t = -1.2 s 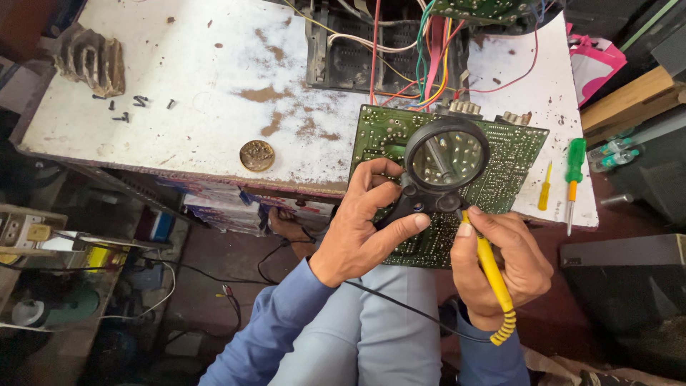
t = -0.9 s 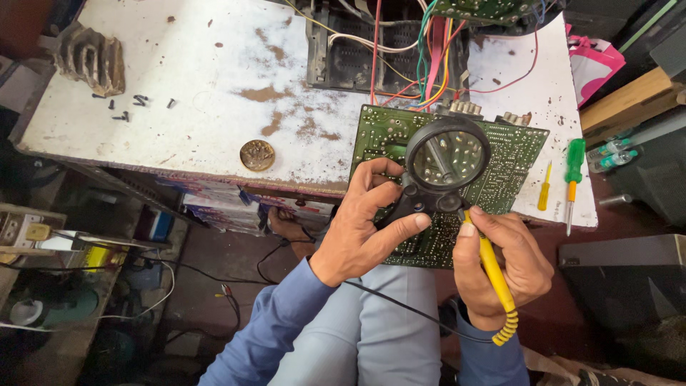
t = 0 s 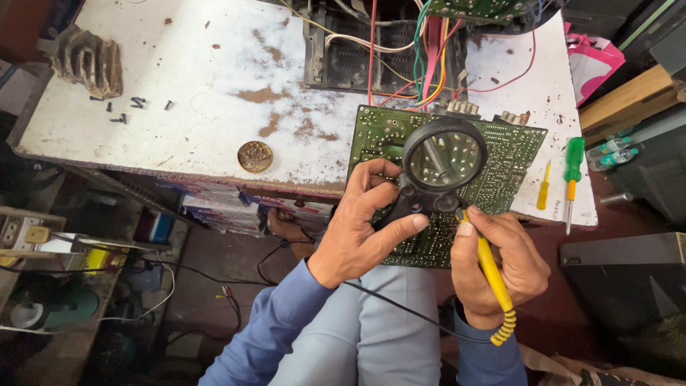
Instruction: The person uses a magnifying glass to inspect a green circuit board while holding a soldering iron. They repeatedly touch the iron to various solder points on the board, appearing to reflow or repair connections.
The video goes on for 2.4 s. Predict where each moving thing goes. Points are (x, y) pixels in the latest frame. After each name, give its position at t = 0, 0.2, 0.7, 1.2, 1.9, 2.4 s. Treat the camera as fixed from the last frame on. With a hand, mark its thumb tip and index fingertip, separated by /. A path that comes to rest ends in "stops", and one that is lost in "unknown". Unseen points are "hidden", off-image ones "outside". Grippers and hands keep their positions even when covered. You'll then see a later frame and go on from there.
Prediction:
yellow soldering iron: (488, 261) (487, 260) (493, 260) (503, 259) (498, 259) (494, 262)
right hand: (470, 220)/(476, 207) (471, 222)/(477, 209) (478, 216)/(481, 209) (487, 215)/(489, 209) (482, 212)/(486, 208) (481, 218)/(485, 209)

